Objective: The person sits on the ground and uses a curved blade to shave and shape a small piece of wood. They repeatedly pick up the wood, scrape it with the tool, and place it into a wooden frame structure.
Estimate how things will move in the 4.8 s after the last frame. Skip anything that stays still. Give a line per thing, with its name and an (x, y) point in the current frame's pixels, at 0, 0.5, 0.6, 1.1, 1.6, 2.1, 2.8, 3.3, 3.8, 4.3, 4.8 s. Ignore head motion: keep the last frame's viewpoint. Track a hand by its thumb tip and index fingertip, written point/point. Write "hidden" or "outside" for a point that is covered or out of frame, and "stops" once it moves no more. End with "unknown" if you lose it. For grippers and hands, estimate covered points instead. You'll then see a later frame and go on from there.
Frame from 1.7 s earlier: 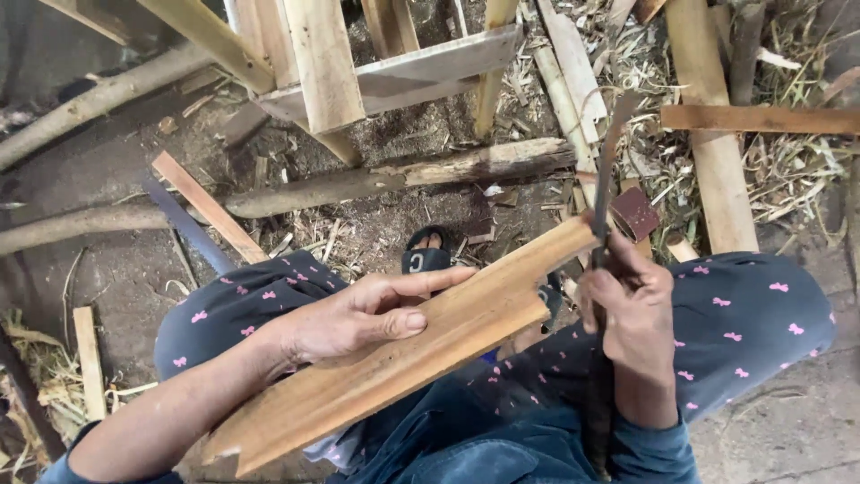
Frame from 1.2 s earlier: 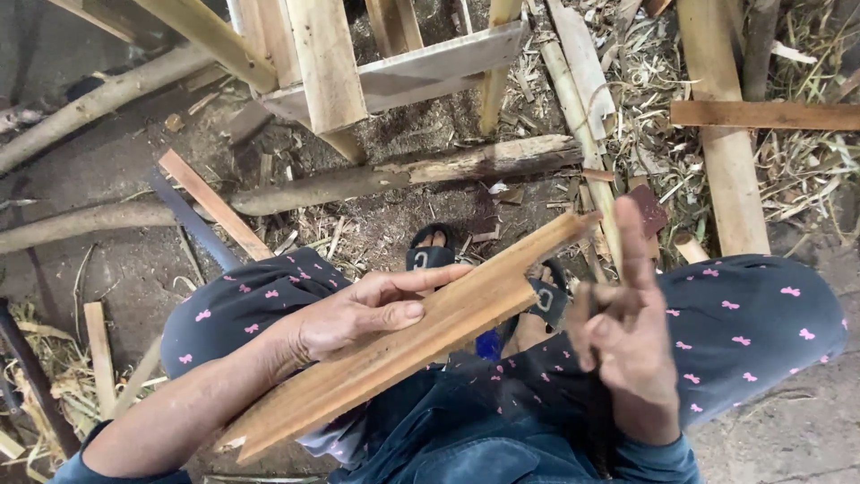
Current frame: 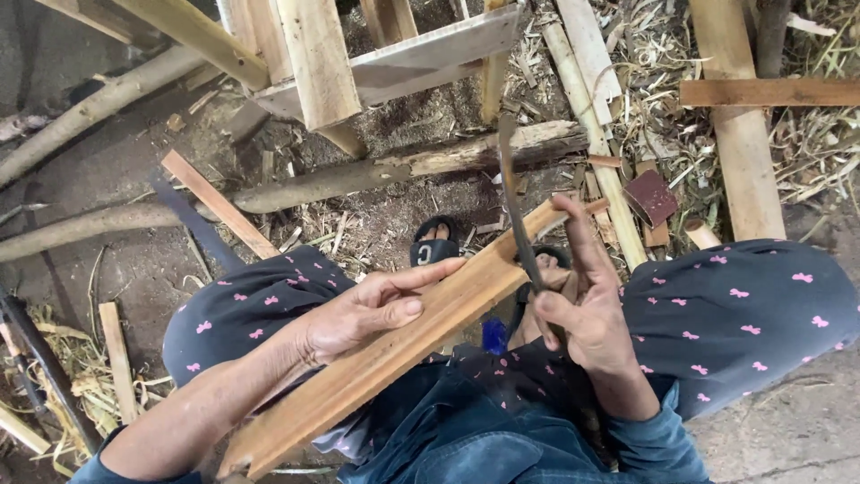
notched wooden plank: (396, 347) (401, 338) (397, 339) (403, 335) (396, 342) (391, 347) (436, 352) (421, 348) (434, 319) (419, 337) (407, 350)
curved blade knife: (535, 280) (541, 283) (537, 279) (540, 279) (533, 263) (535, 258) (624, 242) (573, 272) (633, 263) (555, 295) (541, 299)
left hand: (424, 313)/(459, 269) (423, 304)/(457, 260) (422, 306)/(453, 261) (425, 291)/(457, 245) (421, 294)/(454, 247) (420, 291)/(452, 246) (445, 349)/(474, 272) (441, 320)/(471, 260) (441, 315)/(452, 238) (423, 324)/(466, 260) (412, 340)/(456, 275)
right hand: (534, 304)/(563, 194) (543, 309)/(567, 184) (540, 297)/(562, 189) (547, 294)/(568, 183) (528, 268)/(555, 188) (525, 260)/(551, 177) (616, 227)/(632, 178) (570, 305)/(599, 182) (635, 282)/(611, 190) (559, 339)/(576, 202) (545, 351)/(571, 196)

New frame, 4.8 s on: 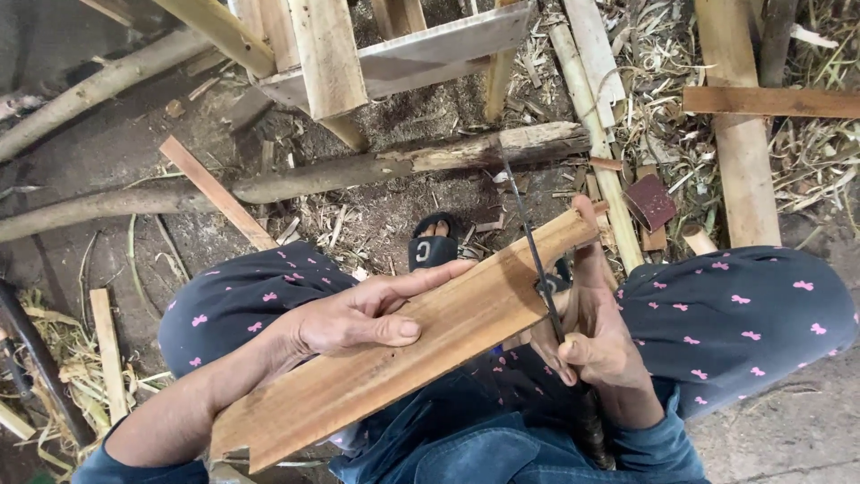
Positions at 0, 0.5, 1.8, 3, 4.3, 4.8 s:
notched wooden plank: (410, 347) (410, 352) (398, 360) (478, 240) (559, 150) (561, 138)
curved blade knife: (548, 298) (548, 295) (541, 272) (558, 266) (470, 335) (471, 327)
left hand: (416, 337)/(461, 272) (416, 342)/(462, 273) (415, 333)/(460, 267) (460, 220)/(491, 236) (519, 175)/(539, 133) (520, 170)/(532, 124)
right hand: (552, 351)/(581, 196) (549, 344)/(579, 201) (529, 294)/(559, 201) (572, 272)/(513, 225) (477, 372)/(545, 243) (475, 366)/(552, 235)

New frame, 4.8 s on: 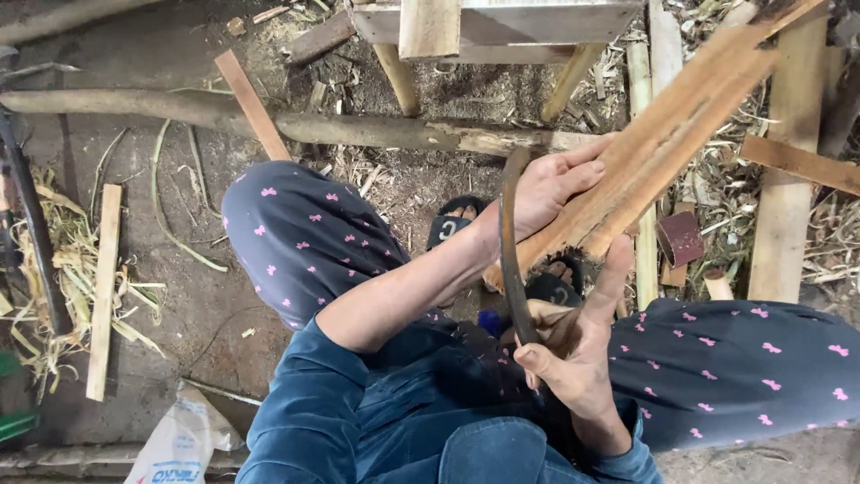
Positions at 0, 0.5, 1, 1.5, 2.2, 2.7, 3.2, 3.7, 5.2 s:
notched wooden plank: (648, 159) (630, 160) (638, 172) (623, 162) (595, 153) (600, 175) (534, 110) (484, 269) (442, 249)
curved blade knife: (517, 312) (519, 305) (521, 305) (519, 308) (572, 307) (533, 303) (763, 321) (665, 315) (722, 312)
left hand: (600, 177)/(618, 139) (587, 183)/(607, 150) (594, 190)/(620, 160) (580, 173)/(600, 140) (560, 165)/(564, 139) (573, 181)/(579, 152) (585, 207)/(581, 169) (559, 285)/(546, 243) (502, 262)/(491, 246)
right hand: (511, 351)/(626, 244) (511, 330)/(600, 247) (510, 334)/(616, 244) (511, 340)/(603, 244) (574, 362)/(618, 229) (527, 333)/(618, 229) (788, 333)/(788, 231) (679, 308)/(667, 214) (747, 334)/(696, 236)

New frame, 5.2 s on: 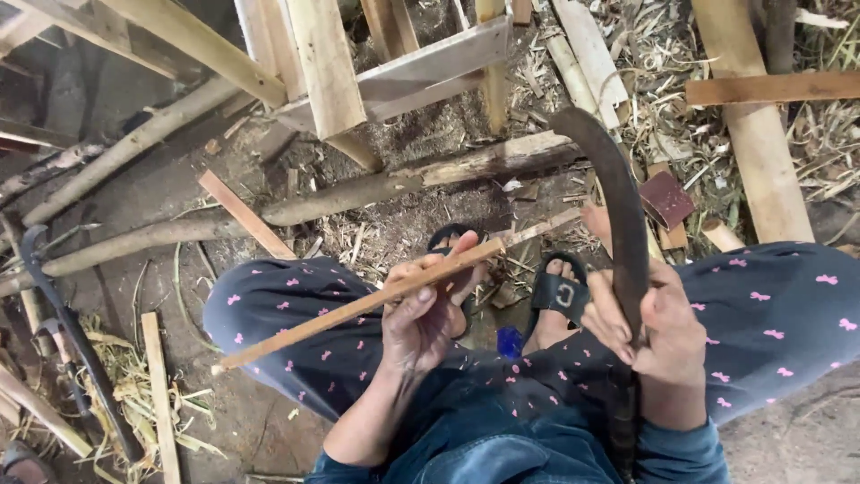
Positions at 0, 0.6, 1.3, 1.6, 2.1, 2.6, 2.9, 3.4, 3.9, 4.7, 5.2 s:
notched wooden plank: (370, 302) (341, 62) outside outside outside outside outside outside outside outside outside
curved blade knife: (630, 282) (662, 261) (621, 204) (618, 200) (609, 201) (602, 201) (595, 189) (610, 191) (627, 204) stops
left hand: (429, 296)/(416, 284) (393, 98)/(394, 87) outside outside outside outside outside outside unknown
right hand: (649, 301)/(593, 214) (676, 271)/(644, 182) (634, 218)/(595, 183) (633, 217)/(592, 185) (618, 221)/(581, 191) (609, 208)/(575, 187) (598, 201)/(566, 181) (615, 204)/(582, 180) (631, 215)/(595, 188) (628, 219)/(596, 197) (627, 216)/(594, 198)

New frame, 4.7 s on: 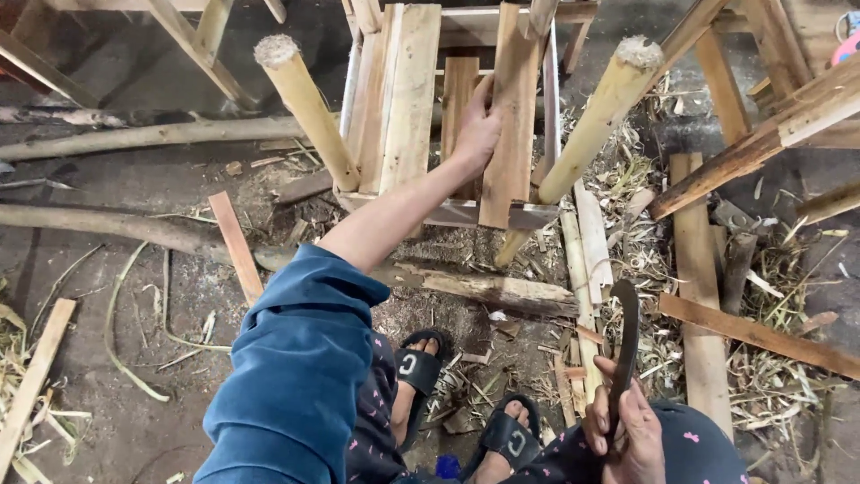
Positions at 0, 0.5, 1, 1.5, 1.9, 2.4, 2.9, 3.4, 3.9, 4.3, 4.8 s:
notched wooden plank: (511, 114) (523, 114) (533, 115) (539, 111) (538, 107) (524, 120) (534, 114) (533, 112) (533, 110) (530, 112) (525, 111)
curved blade knife: (622, 379) (619, 376) (618, 374) (600, 363) (591, 342) (577, 348) (595, 356) (587, 351) (583, 355) (589, 359) (597, 363)
left hand: (509, 104)/(496, 70) (518, 99)/(501, 67) (527, 93)/(505, 61) (534, 89)/(510, 61) (535, 95)/(512, 65) (554, 73)/(510, 37) (539, 78)/(531, 64) (540, 75)/(532, 59) (543, 76)/(505, 76) (562, 94)/(497, 48) (556, 97)/(497, 52)
right hand: (625, 392)/(600, 359) (623, 389)/(596, 358) (619, 385)/(596, 357) (603, 365)/(582, 341) (589, 347)/(573, 325) (580, 361)/(562, 337) (597, 372)/(575, 348) (590, 363)/(571, 339) (585, 359)/(567, 339) (588, 365)/(573, 340) (599, 370)/(581, 346)

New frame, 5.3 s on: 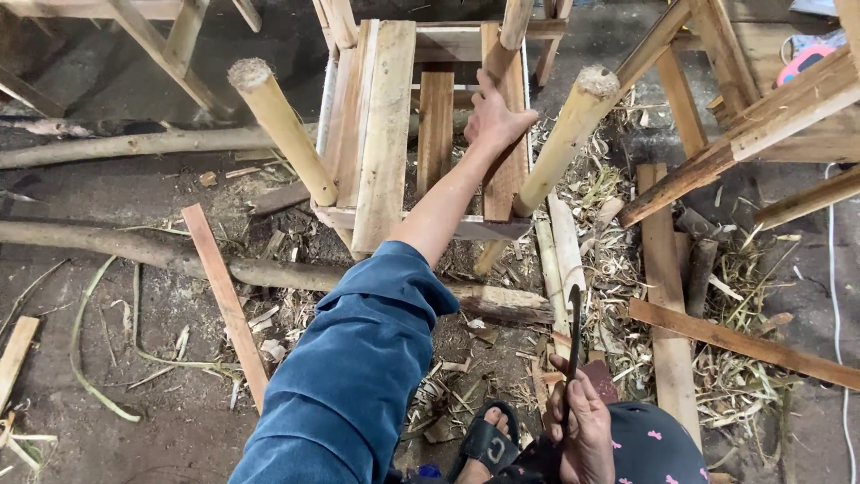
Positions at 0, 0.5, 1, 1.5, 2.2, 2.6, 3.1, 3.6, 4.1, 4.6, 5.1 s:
notched wooden plank: (504, 124) (511, 123) (511, 122) (509, 125) (503, 160) (505, 163) (504, 163) (503, 157) (473, 118) (396, 373) (372, 466)
curved blade knife: (571, 374) (571, 370) (571, 368) (567, 368) (568, 381) (566, 380) (558, 375) (550, 368) (564, 361) (609, 445) outside
left hand: (533, 113)/(476, 67) (534, 88)/(477, 71) (502, 103)/(483, 75) (500, 102)/(478, 79) (482, 59)/(481, 52) (492, 63)/(493, 58) (489, 62)/(490, 57) (487, 58)/(467, 46) (473, 66)/(464, 38) (436, 340)/(469, 278) (416, 445)/(463, 408)
right hand: (572, 381)/(555, 358) (572, 375)/(554, 352) (572, 375)/(554, 351) (568, 370)/(551, 348) (569, 407)/(551, 387) (564, 409)/(550, 390) (559, 398)/(545, 381) (550, 389)/(530, 369) (565, 379)/(542, 357) (618, 481)/(579, 395) outside/(502, 437)

